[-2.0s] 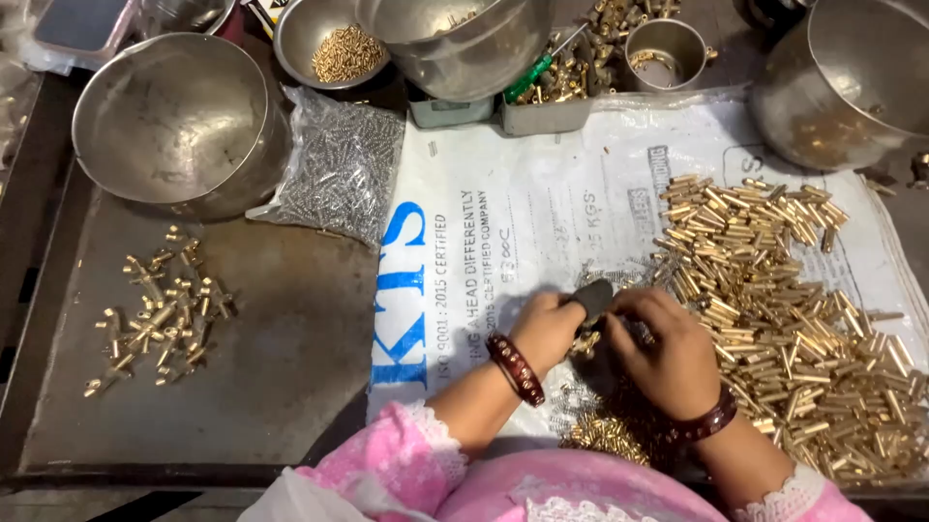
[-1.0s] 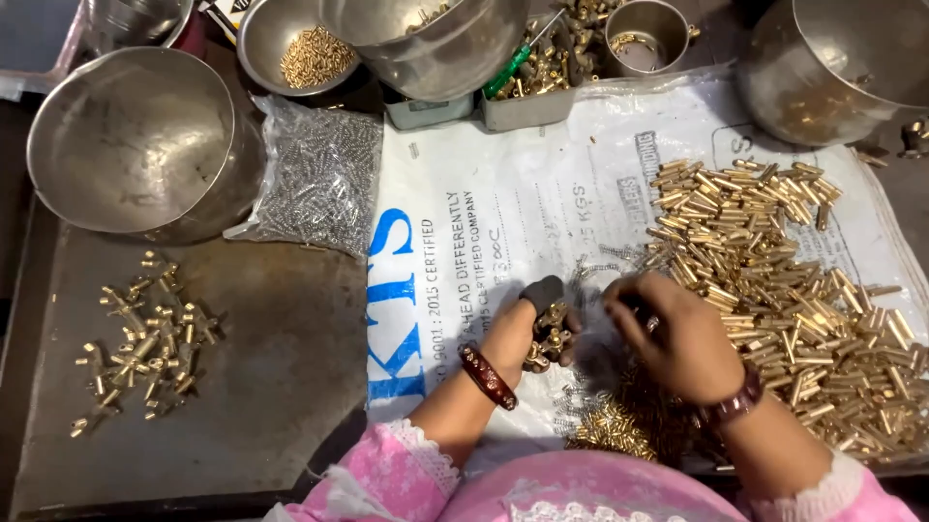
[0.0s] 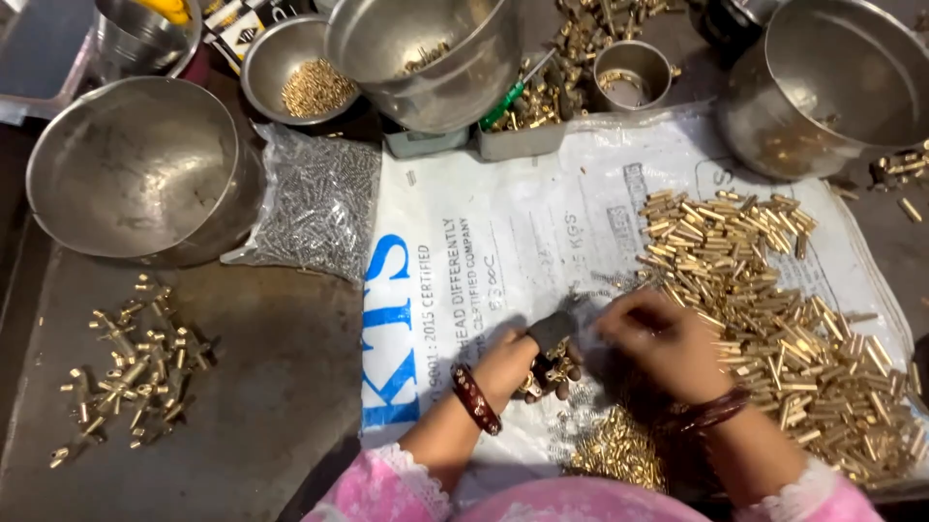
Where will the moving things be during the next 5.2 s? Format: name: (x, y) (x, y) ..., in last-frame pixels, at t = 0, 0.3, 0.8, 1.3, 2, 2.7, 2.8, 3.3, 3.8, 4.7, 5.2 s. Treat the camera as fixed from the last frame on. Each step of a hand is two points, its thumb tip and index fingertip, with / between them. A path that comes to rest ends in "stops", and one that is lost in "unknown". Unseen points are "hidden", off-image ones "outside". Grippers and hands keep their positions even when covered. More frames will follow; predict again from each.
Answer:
large steel bowl: (823, 87) (823, 87) (835, 130) (782, 131) (856, 107) stops
handful of brass fittings: (552, 365) (470, 333) hidden hidden hidden hidden hidden hidden hidden hidden hidden
batch of brass T-shaped fittings: hidden (815, 125) (787, 159) (570, 281) stops
handful of brass fittings: hidden hidden hidden hidden hidden hidden hidden (573, 377) (579, 354) (598, 380) (558, 355)
left hand: (557, 322)/(573, 344) (458, 285)/(490, 317) (252, 277)/(227, 261) (517, 228)/(527, 208) (525, 251)/(530, 233) (592, 396)/(608, 375) (585, 390)/(592, 370) (585, 400)/(605, 370) (594, 375)/(609, 354) (616, 412)/(630, 397) (555, 317)/(571, 359)
right hand: (611, 328)/(613, 321) (921, 139)/(865, 163) (783, 211)/(766, 214) (781, 215)/(778, 210) (651, 274)/(648, 248) (626, 292)/(632, 279) (633, 306)/(637, 291) (607, 388)/(614, 373) (648, 269)/(653, 249) (632, 369)/(616, 361) (614, 371)/(607, 356)

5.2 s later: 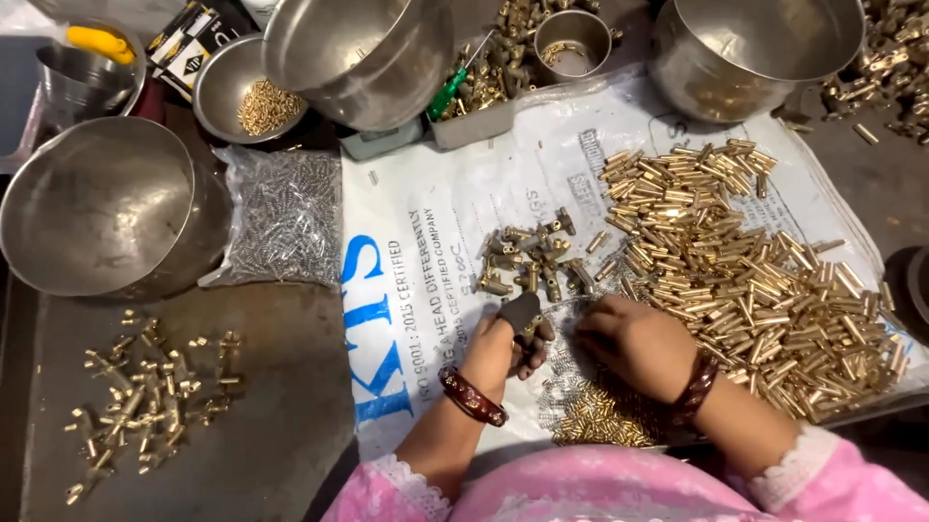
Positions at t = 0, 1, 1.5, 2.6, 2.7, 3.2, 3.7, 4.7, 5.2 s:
handful of brass fittings: (531, 336) (543, 346) (551, 374) (521, 317) (518, 310) (526, 325) (540, 353) (534, 333) (546, 349)
left hand: (524, 301)/(545, 339) (534, 297)/(557, 325) (550, 327)/(571, 343) (502, 275)/(533, 309) (496, 273)/(532, 311) (519, 286)/(538, 317) (529, 306)/(551, 329) (553, 348)/(560, 329) (557, 367)/(575, 355)
right hand: (588, 344)/(580, 330) (568, 342)/(568, 326) (570, 367)/(583, 355) (573, 372)/(571, 357) (560, 381)/(557, 368) (579, 320)/(571, 304) (563, 350)/(559, 335) (603, 267)/(599, 249) (564, 269)/(565, 255)

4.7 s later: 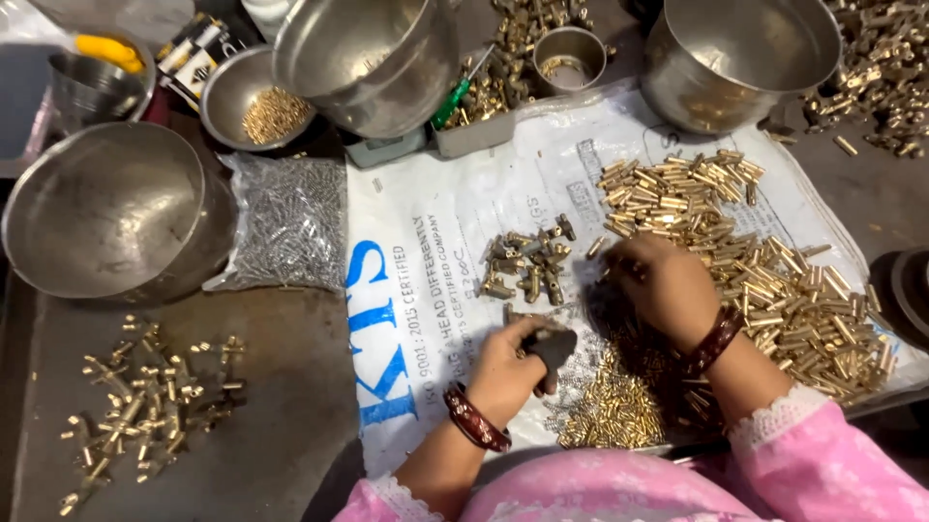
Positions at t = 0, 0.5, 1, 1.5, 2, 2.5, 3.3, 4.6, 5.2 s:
handful of brass fittings: (540, 336) (550, 353) (547, 358) (550, 345) (560, 348) (548, 365) (550, 364) (541, 367) (544, 369)
left hand: (559, 351)/(565, 332) (562, 371)/(579, 359) (556, 378)/(570, 355) (557, 365)/(575, 346) (556, 372)/(566, 336) (556, 334)/(565, 362) (551, 316)/(568, 361) (541, 314)/(554, 341) (549, 315)/(561, 346)
right hand: (608, 270)/(604, 253) (569, 273)/(569, 259) (567, 356)/(569, 340) (596, 233)/(603, 216) (593, 329)/(577, 323) (588, 321)/(583, 311) (618, 337)/(606, 326) (563, 354)/(564, 341) (570, 360)/(565, 347)

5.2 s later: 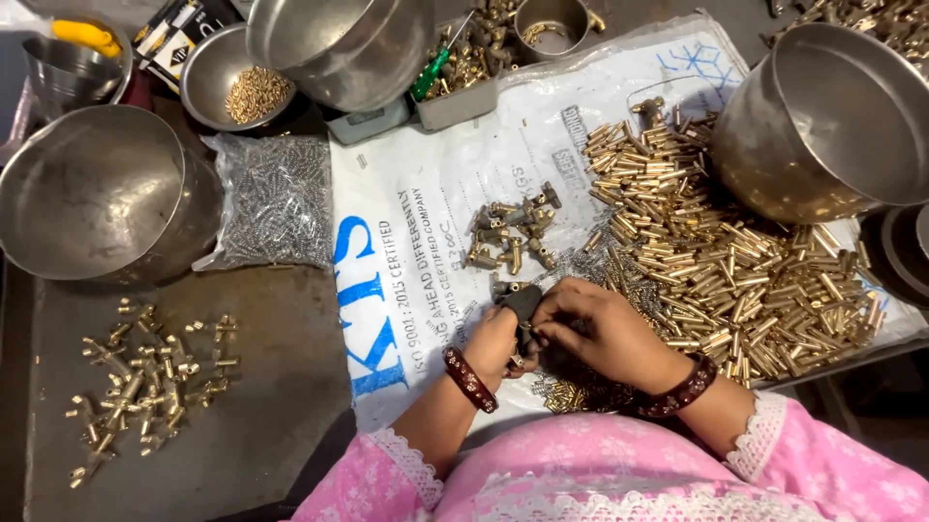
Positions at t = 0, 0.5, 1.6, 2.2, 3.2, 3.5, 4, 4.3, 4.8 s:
handful of brass fittings: (524, 342) (512, 336) (526, 324) (530, 318) (523, 322) (535, 328) (540, 323) (536, 325) (522, 353)
small brass tube: hidden hidden hidden hidden hidden (565, 251) (542, 305) (538, 316) hidden
left hand: (528, 289)/(541, 318) (506, 283)/(534, 306) (548, 333)/(555, 328) (544, 332)/(551, 312) (544, 332)/(553, 323) (549, 341)/(556, 320) (541, 343)/(550, 319) (543, 346)/(555, 338) (533, 306)/(546, 330)
right hand: (548, 332)/(543, 319) (534, 320)/(536, 307) (554, 239)/(548, 223) (554, 285)/(544, 275) (589, 246)/(580, 232) (579, 263)/(571, 246) (550, 296)/(538, 293) (553, 308)/(538, 301) (561, 269)/(554, 256)

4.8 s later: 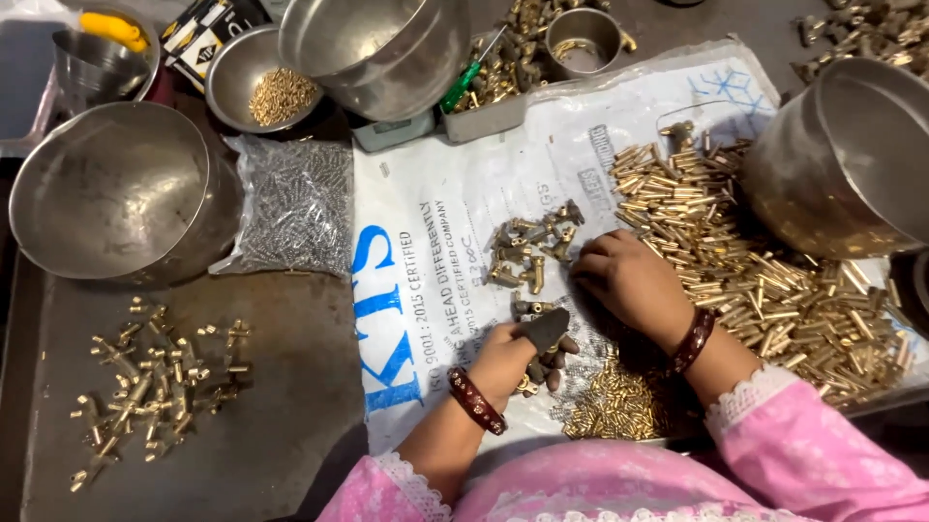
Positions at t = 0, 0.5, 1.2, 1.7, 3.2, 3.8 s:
handful of brass fittings: (540, 368) (528, 363) (541, 360) (533, 360) (520, 326) (532, 342)
left hand: (553, 322)/(565, 346) (532, 300)/(549, 319) (542, 318)/(566, 330) (556, 339)/(567, 326) (544, 320)/(542, 309) (560, 343)/(569, 326)
right hand: (582, 285)/(576, 272) (564, 339)/(558, 323) (562, 268)/(559, 264) (598, 274)/(593, 263) (610, 198)/(611, 183) (610, 245)/(602, 244)

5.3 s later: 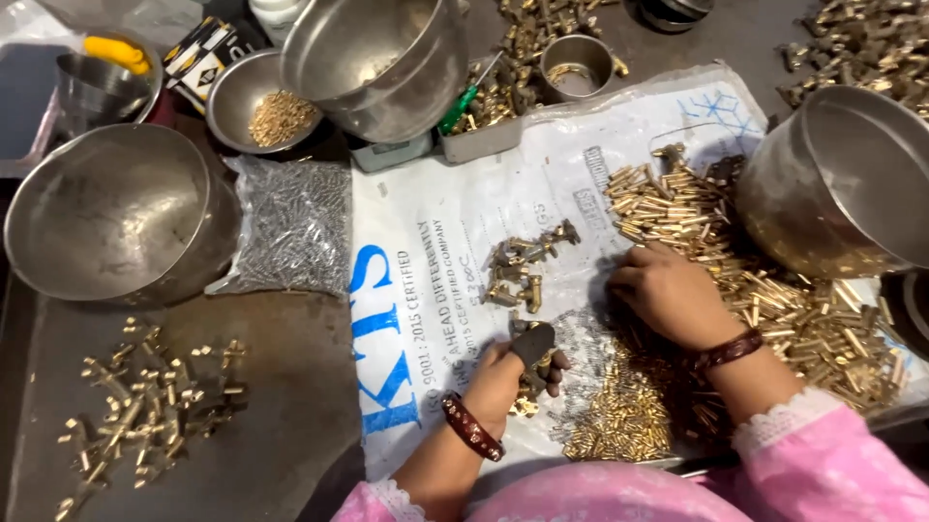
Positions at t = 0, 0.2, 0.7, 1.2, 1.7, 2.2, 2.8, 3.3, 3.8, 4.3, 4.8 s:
large steel bowl: (842, 183) (842, 183) (842, 183) (842, 183) (842, 183) (824, 65) (770, 42) stops
handful of brass fittings: (531, 384) (533, 375) (528, 380) (530, 390) (537, 383) (534, 383) (533, 383) (571, 398) hidden hidden hidden
left hand: (540, 332)/(558, 358) (531, 319)/(555, 346) (523, 322)/(551, 340) (532, 347)/(554, 351) (544, 332)/(560, 363) (542, 329)/(555, 361) (543, 335)/(559, 361) (582, 412)/(598, 404) (204, 364)/(167, 347) (619, 399)/(628, 385) (583, 423)/(601, 399)
right hand: (620, 290)/(613, 281) (621, 298)/(623, 288) (562, 360)/(560, 348) (559, 370)/(564, 351) (638, 288)/(662, 253) (791, 151)/(804, 145) (623, 265)/(621, 234) (588, 298)/(579, 279) (590, 302)/(580, 268) (582, 246)/(575, 216) (558, 324)/(550, 310)

